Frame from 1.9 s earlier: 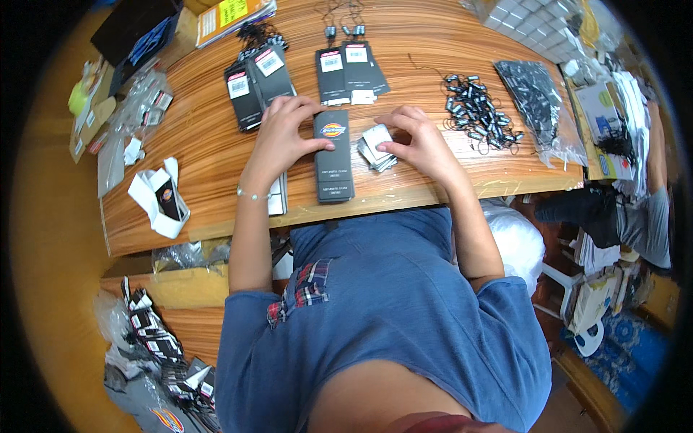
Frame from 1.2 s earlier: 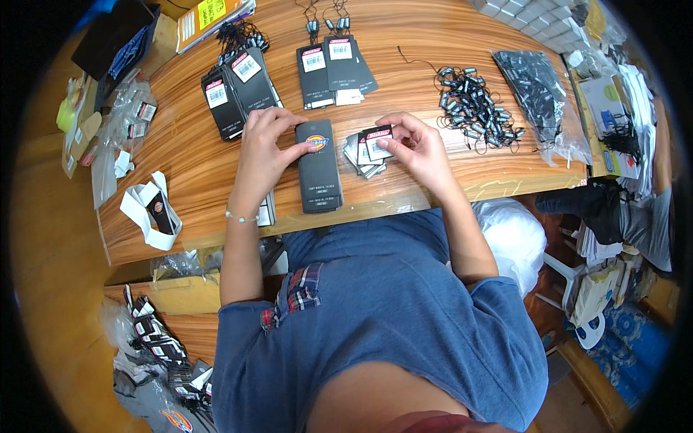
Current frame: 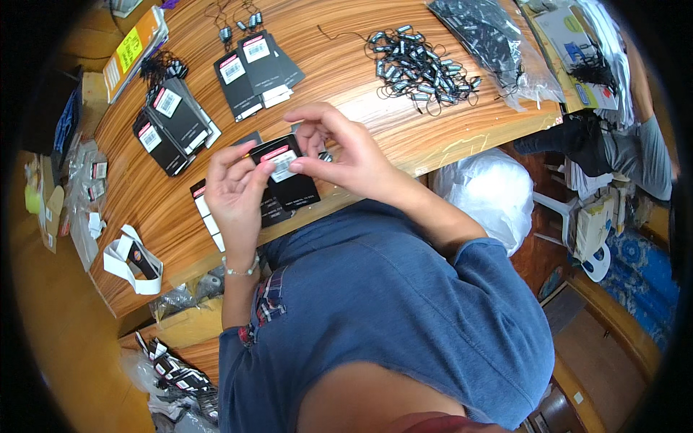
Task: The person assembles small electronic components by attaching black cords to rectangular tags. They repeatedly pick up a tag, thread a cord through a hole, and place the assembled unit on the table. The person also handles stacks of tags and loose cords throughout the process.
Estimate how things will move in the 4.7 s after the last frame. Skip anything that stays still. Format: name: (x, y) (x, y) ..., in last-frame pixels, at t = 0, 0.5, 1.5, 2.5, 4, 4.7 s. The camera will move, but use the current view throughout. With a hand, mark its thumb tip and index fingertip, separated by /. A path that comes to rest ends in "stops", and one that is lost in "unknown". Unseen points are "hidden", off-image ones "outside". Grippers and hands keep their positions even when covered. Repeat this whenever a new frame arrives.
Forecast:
black Dickies hang tag: (288, 179) (290, 162) (381, 139) (297, 68) (289, 79) (290, 80)
small barcode tag: (279, 161) (286, 151) (387, 135) (302, 55) (293, 54) (293, 56)
black cord with plastic seal: hidden (425, 97) (424, 44) (351, 94) hidden (322, 82)
left hand: (266, 165)/(247, 145) (271, 153)/(253, 128) (391, 129)/(392, 119) (296, 55)/(282, 38) (295, 53)/(286, 47) (296, 52)/(290, 47)
right hand: (300, 161)/(292, 122) (427, 98)/(428, 93) (437, 23)/(431, 11) (347, 40)/(349, 25) (315, 41)/(320, 37) (315, 43)/(320, 41)

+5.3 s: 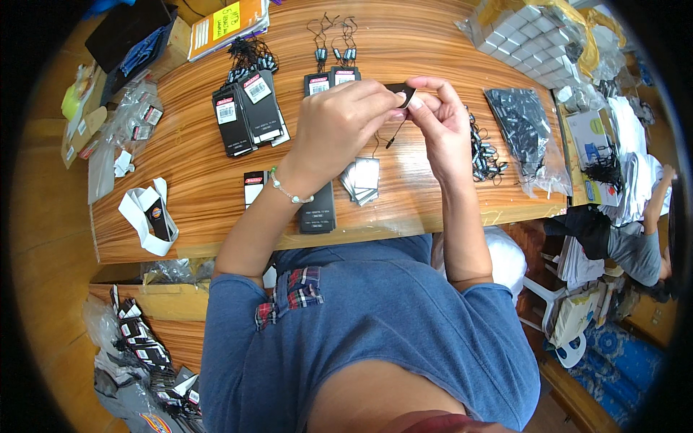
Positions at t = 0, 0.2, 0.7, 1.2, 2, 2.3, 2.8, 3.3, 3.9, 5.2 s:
black Dickies hang tag: (394, 92) (364, 71) hidden hidden (387, 136) (382, 147) (380, 147) (381, 145) (375, 139) (372, 129)
black cord with plastic seal: (396, 132) (408, 120) (435, 92) (420, 102) (393, 119) (393, 129) (389, 130) (390, 129) (388, 115) (407, 89)
narrow white-paneled tag: (253, 193) (253, 193) (253, 193) (253, 193) (332, 123) (371, 121) (373, 106) (373, 100) (344, 81) (350, 73)
left hand: (390, 113)/(396, 100) (388, 111)/(404, 100) (399, 116)/(405, 104) (266, 176)/(262, 152) (332, 106)/(324, 94) (379, 103)/(375, 88) (380, 103)/(378, 92) (382, 102)/(380, 87) (379, 103)/(385, 92) (380, 98)/(388, 95)
right hand: (414, 95)/(410, 84) (414, 94)/(408, 87) (480, 67)/(471, 64) (481, 86)/(482, 75) (400, 99)/(401, 94) (400, 100)/(407, 96) (396, 98)/(404, 93) (396, 95)/(403, 90) (397, 91)/(401, 76) (429, 73)/(420, 72)

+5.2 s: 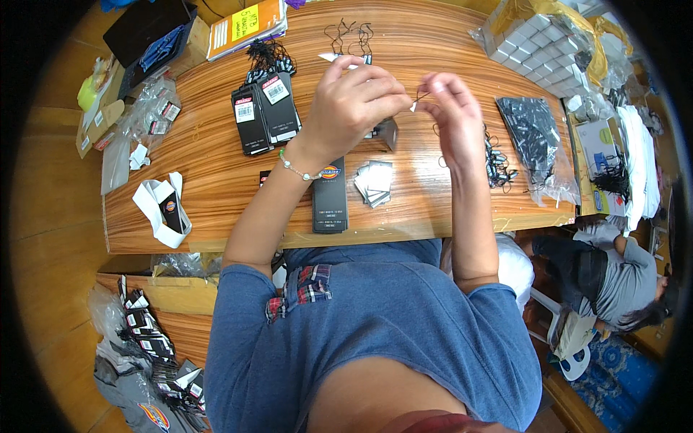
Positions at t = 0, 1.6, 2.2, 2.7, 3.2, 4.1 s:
black Dickies hang tag: (386, 133) (402, 130) (423, 117) (399, 113) (400, 121) (402, 135)
black cord with plastic seal: (420, 95) (437, 85) (438, 97) (417, 105) (404, 87) (397, 105)
narrow white-paneled tag: (366, 78) (378, 162) hidden hidden hidden hidden
left hand: (394, 103)/(402, 100) (403, 114)/(395, 91) (408, 109)/(403, 98) (394, 92)/(389, 82) (393, 88)/(391, 73) (391, 108)/(402, 95)
right hand: (441, 81)/(432, 80) (506, 61)/(500, 62) (511, 68)/(506, 67) (456, 78)/(447, 69) (421, 100)/(427, 80) (409, 110)/(418, 95)

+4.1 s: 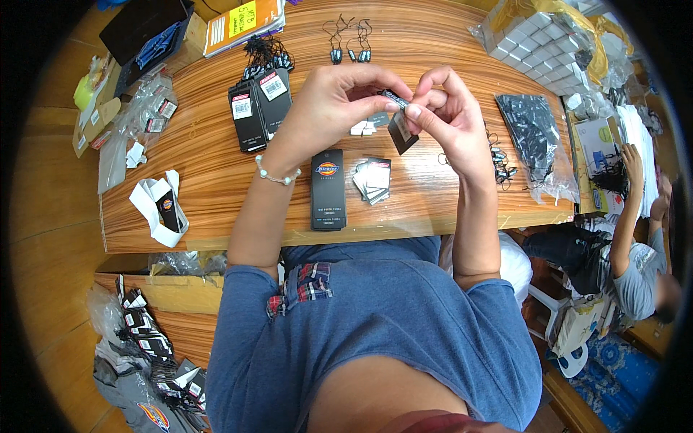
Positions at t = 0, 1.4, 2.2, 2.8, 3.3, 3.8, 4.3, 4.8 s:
black Dickies hang tag: (403, 132) (384, 117) (356, 88) (335, 106) stops
small barcode tag: (403, 127) (386, 115) (358, 70) (334, 88) stops
black cord with plastic seal: (398, 101) (405, 81) (389, 24) (337, 40) (337, 53) stops
narrow white-paneled tag: hidden hidden (345, 126) (330, 136) stops
black Dickies hang tag: (328, 189) (328, 189) (328, 189) (328, 189) (328, 189) (328, 189) (323, 183) (364, 181)
left hand: (391, 104)/(403, 91) (398, 85)/(396, 44) (358, 72)/(360, 44) (335, 87)/(331, 71) (333, 121)/(322, 94) (326, 181)/(322, 143) (316, 166)/(310, 144) (353, 171)/(346, 147)
right hand: (411, 107)/(419, 91) (415, 91)/(407, 77) (411, 1)/(398, 6) outside (345, 18)/(346, 11) (386, 177)/(389, 156) (389, 169)/(389, 155) (403, 155)/(410, 136)

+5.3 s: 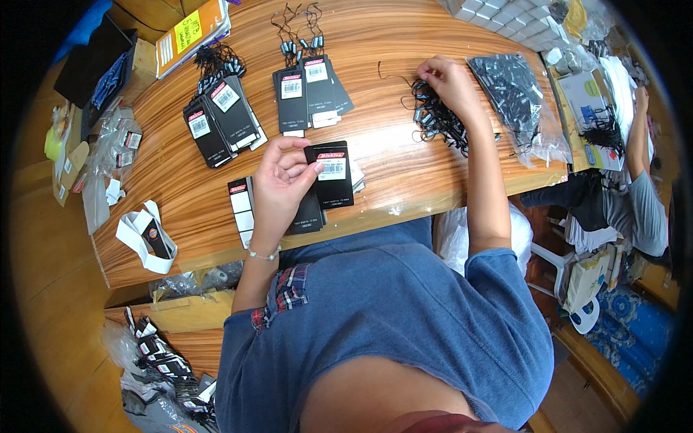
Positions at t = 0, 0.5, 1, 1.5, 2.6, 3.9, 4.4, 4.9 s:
black Dickies hang tag: (331, 175) (331, 172) (358, 162) (399, 145) (396, 122) (381, 106) (362, 61) (369, 111)
small barcode tag: (331, 166) (331, 162) (362, 154) (407, 141) (403, 116) (385, 88) (375, 98) (363, 109)
black cord with plastic seal: hidden (428, 87) (444, 71) (476, 76) hidden (407, 139) (401, 143) (413, 76)
left hand: (320, 165)/(307, 143) (321, 162)/(309, 141) (352, 154)/(350, 130) (397, 138)/(402, 118) (398, 112)/(401, 91) (387, 97)/(390, 78) (382, 100)/(395, 90) (370, 107)/(375, 83)
right hand: (427, 75)/(424, 72) (429, 89)/(431, 84) (449, 72)/(447, 60) (485, 73)/(482, 62) (512, 64)/(513, 53) (403, 87)/(408, 88) (417, 75)/(405, 64) (480, 45)/(473, 38)

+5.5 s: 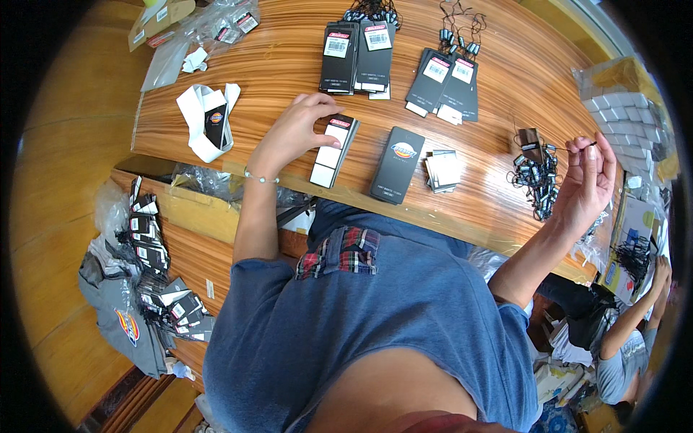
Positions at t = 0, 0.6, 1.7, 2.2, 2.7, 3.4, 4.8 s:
black Dickies hang tag: (528, 142) (497, 139) (509, 144) (518, 141) (518, 142) (532, 158) (508, 138)
black cord with plastic seal: (538, 131) (518, 127) (532, 120) (547, 123) (549, 117) (547, 103) (526, 112)
narrow white-paneled tag: (331, 150) (477, 106) (515, 110) (500, 71) (493, 113) (498, 163) (486, 124)
left hand: (336, 143)/(341, 109) (483, 95)/(480, 70) (525, 121)/(531, 111) (513, 126)/(529, 126) (512, 117)/(517, 114) (512, 164)/(518, 127) (522, 111)/(524, 101)
right hand: (592, 152)/(595, 137) (532, 119)/(537, 106) (540, 117)/(548, 112) (583, 117)/(577, 110) (593, 118)/(588, 109) (572, 102)/(563, 95) (541, 124)/(549, 117)

